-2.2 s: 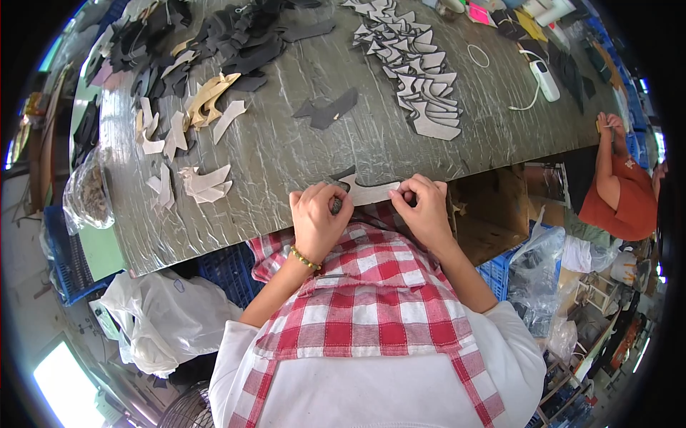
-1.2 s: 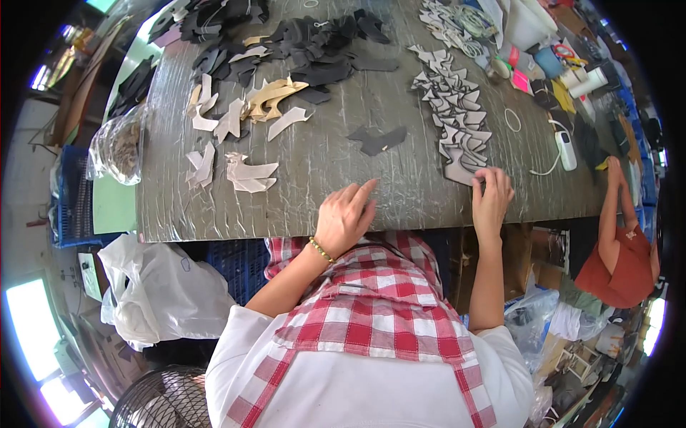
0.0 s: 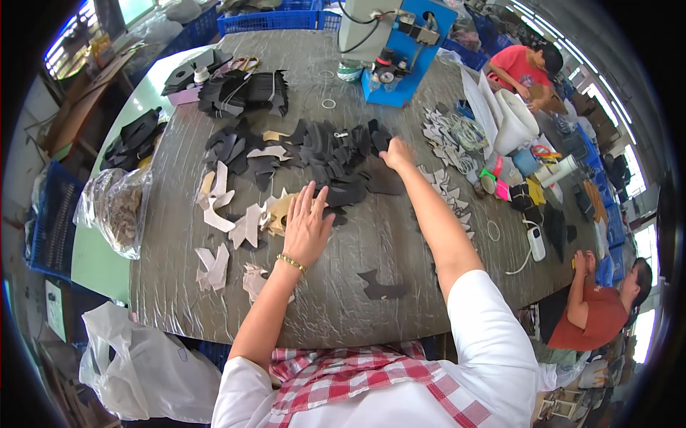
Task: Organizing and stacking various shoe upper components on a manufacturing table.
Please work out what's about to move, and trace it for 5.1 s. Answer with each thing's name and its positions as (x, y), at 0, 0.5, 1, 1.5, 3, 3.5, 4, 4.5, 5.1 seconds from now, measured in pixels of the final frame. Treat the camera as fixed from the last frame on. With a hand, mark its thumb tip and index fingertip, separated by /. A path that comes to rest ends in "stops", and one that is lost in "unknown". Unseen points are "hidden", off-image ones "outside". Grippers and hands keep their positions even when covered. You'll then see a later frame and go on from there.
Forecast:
stack of black shoe pieces: (352, 144) (362, 144) (372, 159) (376, 232) (392, 286) (377, 296) stops
bunch of beige adhesive-backed pieces: (279, 212) (279, 212) (279, 212) (279, 212) (279, 212) (279, 212) (281, 209) (282, 225) (285, 305)
left hand: (328, 217)/(325, 188) (347, 138)/(328, 145) (369, 172)/(361, 147) (351, 226)/(366, 181) (376, 304)/(384, 289) (240, 283)/(233, 268) (225, 292)/(217, 277) (236, 285)/(246, 271) (289, 294)/(300, 282)
right hand: (380, 155)/(393, 145) (382, 149)/(371, 140) (380, 160)/(363, 144) (375, 248)/(383, 204) (449, 332)/(449, 326) (413, 304)/(417, 287) (294, 206)/(288, 190) (300, 224)/(299, 214) (312, 301)/(298, 287)

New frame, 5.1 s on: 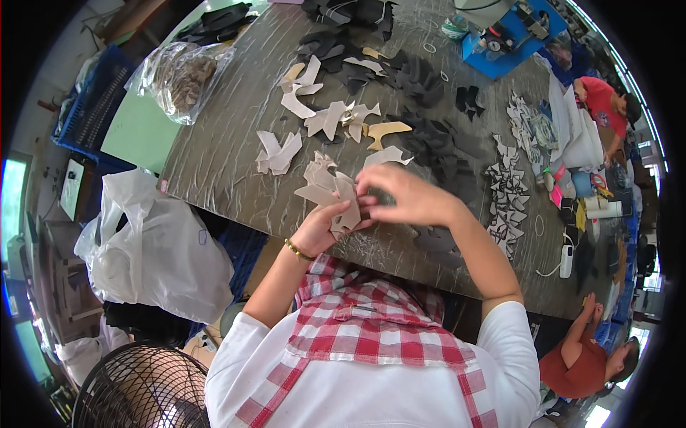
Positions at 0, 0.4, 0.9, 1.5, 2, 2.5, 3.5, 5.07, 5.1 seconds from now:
bunch of beige adhesive-backed pieces: (345, 209) (342, 222) (340, 237) (353, 228) (339, 225) (322, 223) (368, 219) (369, 261) (379, 263)
left hand: (349, 201)/(363, 194) (354, 228)/(366, 207) (348, 234)/(363, 220) (362, 217)/(373, 205) (333, 202)/(358, 206) (333, 219)/(342, 214) (342, 191)/(361, 185) (349, 206)/(372, 225) (368, 214)/(391, 239)
right hand: (375, 214)/(365, 194) (349, 202)/(353, 198) (381, 161)/(373, 150) (357, 179)/(361, 170) (375, 178)/(367, 171) (336, 122)/(318, 110) (398, 189)/(404, 172) (388, 253)/(379, 240) (392, 261)/(383, 248)

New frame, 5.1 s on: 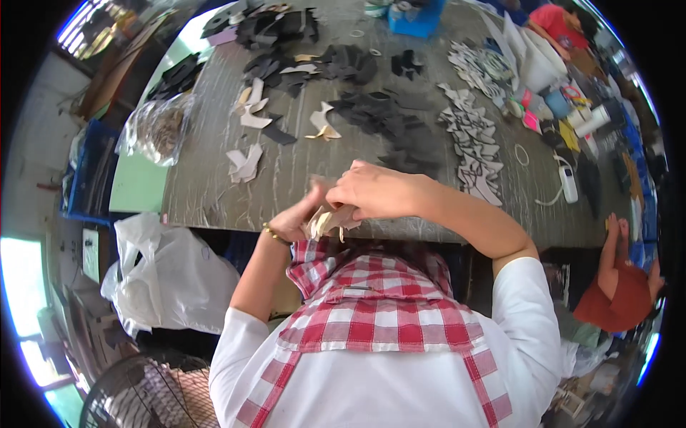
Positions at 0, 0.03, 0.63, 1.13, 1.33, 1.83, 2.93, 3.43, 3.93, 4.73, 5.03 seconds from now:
bunch of beige adhesive-backed pieces: (330, 218) (336, 217) (392, 221) (393, 220) (384, 224) (393, 238) (374, 181) (406, 199) (414, 211) (404, 234) (394, 230)
light grey shoe piece: hidden hidden hidden hidden hidden hidden (465, 173) (437, 195) (452, 221) (456, 214) (458, 211)
left hand: (310, 182)/(340, 196) (325, 182)/(360, 203) (390, 225)/(403, 223) (394, 236)/(402, 229) (385, 247)/(392, 241) (396, 240)/(406, 239) (394, 177)/(393, 179) (432, 200)/(428, 196) (433, 216)/(434, 213) (420, 233)/(416, 232) (390, 227)/(399, 204)
right hand: (358, 214)/(346, 204) (364, 220)/(351, 210) (409, 206)/(408, 189) (396, 221)/(390, 208) (380, 215)/(379, 212) (394, 226)/(396, 215) (478, 188)/(477, 188) (437, 206)/(440, 200) (445, 233)/(448, 234) (427, 243)/(434, 240) (465, 231)/(468, 233)

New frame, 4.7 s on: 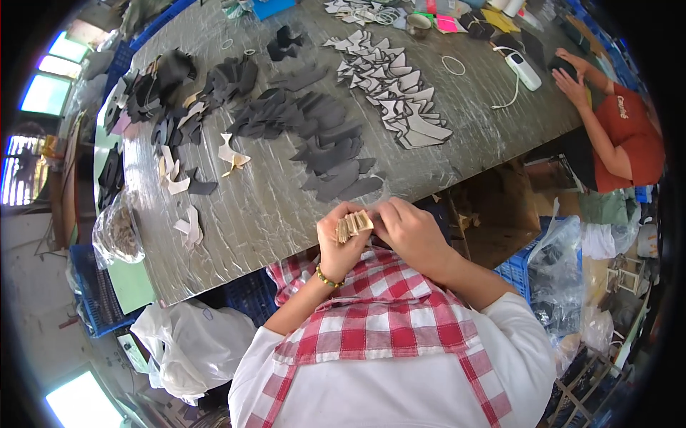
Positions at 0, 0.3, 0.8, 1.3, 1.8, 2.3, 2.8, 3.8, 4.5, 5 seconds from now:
bunch of beige adhesive-backed pieces: (352, 226) (344, 223) (340, 220) (339, 235) (372, 228) (375, 228) (380, 237) (342, 206) (353, 220) (343, 217)
light grey shoe piece: (393, 181) (395, 177) (400, 176) (391, 211) (391, 206) (389, 204) (389, 206) (416, 135) stops
black shoe piece: (359, 188) (359, 188) (357, 186) (370, 199) (370, 199) (370, 199) (375, 200) (416, 143) hidden hidden
light grey shoe piece: hidden hidden hidden hidden hidden hidden hidden (363, 189) (382, 191) (398, 202)
yellow backing paper: hidden hidden hidden hidden hidden hidden hidden hidden (389, 182) (446, 184)
left hand: (368, 216)/(364, 217) (340, 221)/(336, 196) (324, 216)/(327, 188) (366, 228)/(368, 226) (372, 229)/(368, 217) (369, 228)/(365, 218) (373, 226)/(374, 205) (367, 201)/(368, 196) (380, 204)/(371, 198) (366, 212)/(370, 210)
right hand: (380, 224)/(385, 218) (415, 192)/(420, 191) (422, 189)/(427, 188) (419, 210)/(421, 210) (410, 202)/(420, 203) (406, 204)/(417, 204) (407, 202)/(416, 193) (377, 187)/(375, 176) (387, 205)/(386, 197) (462, 184)/(460, 187)

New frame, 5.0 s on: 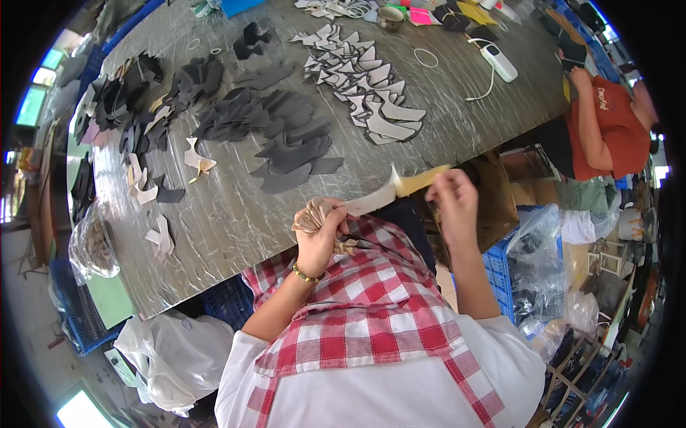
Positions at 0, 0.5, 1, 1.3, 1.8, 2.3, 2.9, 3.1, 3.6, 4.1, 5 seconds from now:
bunch of beige adhesive-backed pieces: (314, 217) (323, 217) (335, 241) (300, 249) (322, 236) (326, 241) (302, 226) (293, 222) (318, 205) (309, 191) (339, 216)
light grey shoe piece: (371, 200) (353, 191) (374, 173) (346, 219) (341, 214) (339, 216) (344, 204) (388, 137) stops
black shoe piece: (283, 180) (283, 180) (305, 207) (309, 204) (309, 204) (309, 204) (329, 198) (380, 145) hidden hidden hidden
light grey shoe piece: hidden hidden hidden hidden hidden hidden hidden hidden (332, 191) (340, 179) (360, 207)
left hand: (338, 211)/(342, 209) (343, 207)/(340, 211) (319, 250)/(313, 213) (323, 241)/(320, 234) (321, 237)/(314, 226) (321, 236)/(313, 226) (312, 225)/(295, 197) (309, 216)/(312, 204) (338, 198)/(330, 203) (330, 182)/(325, 182) (359, 205)/(353, 202)
right hand: (437, 178)/(435, 182) (363, 224)/(373, 211) (395, 187)/(399, 186) (369, 220)/(367, 220) (356, 214)/(367, 218) (358, 217)/(372, 218) (362, 206)/(365, 197) (404, 137)/(409, 128) (339, 193)/(342, 187) (351, 173)/(350, 166) (363, 209)/(365, 202)

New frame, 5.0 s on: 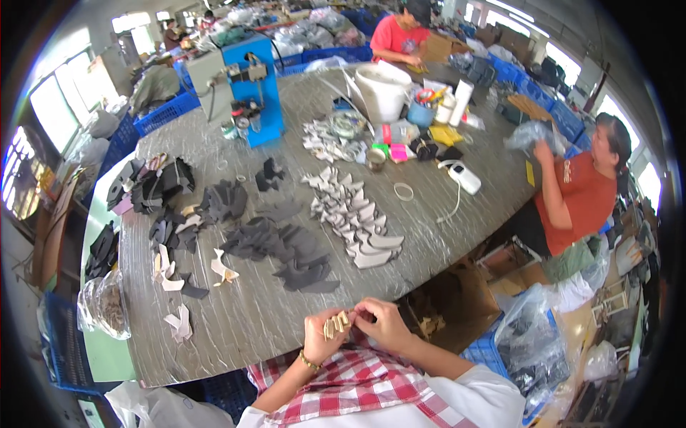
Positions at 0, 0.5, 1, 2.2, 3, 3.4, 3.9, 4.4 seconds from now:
bunch of beige adhesive-backed pieces: (336, 324) (322, 321) (322, 323) (298, 298) (328, 319) (326, 317) (338, 327) (300, 321)
light grey shoe piece: (353, 317) (359, 308) (345, 301) (348, 298) (346, 305) (344, 306) (344, 306) (365, 263)
black shoe piece: (319, 287) (319, 287) (319, 287) (319, 287) (319, 287) (319, 287) (327, 289) (355, 265)
left hand: (352, 315)/(347, 313) (336, 311)/(338, 313) (333, 312)/(330, 312) (290, 307)/(291, 281) (323, 321)/(320, 311) (319, 320)/(318, 310) (326, 323)/(330, 301) (307, 318)/(299, 306)
right hand: (355, 318)/(356, 312) (404, 293)/(404, 295) (368, 320)/(378, 305) (367, 292)/(360, 293) (359, 305)/(367, 307) (358, 307)/(365, 308) (357, 304)/(367, 300) (381, 263)/(383, 258)

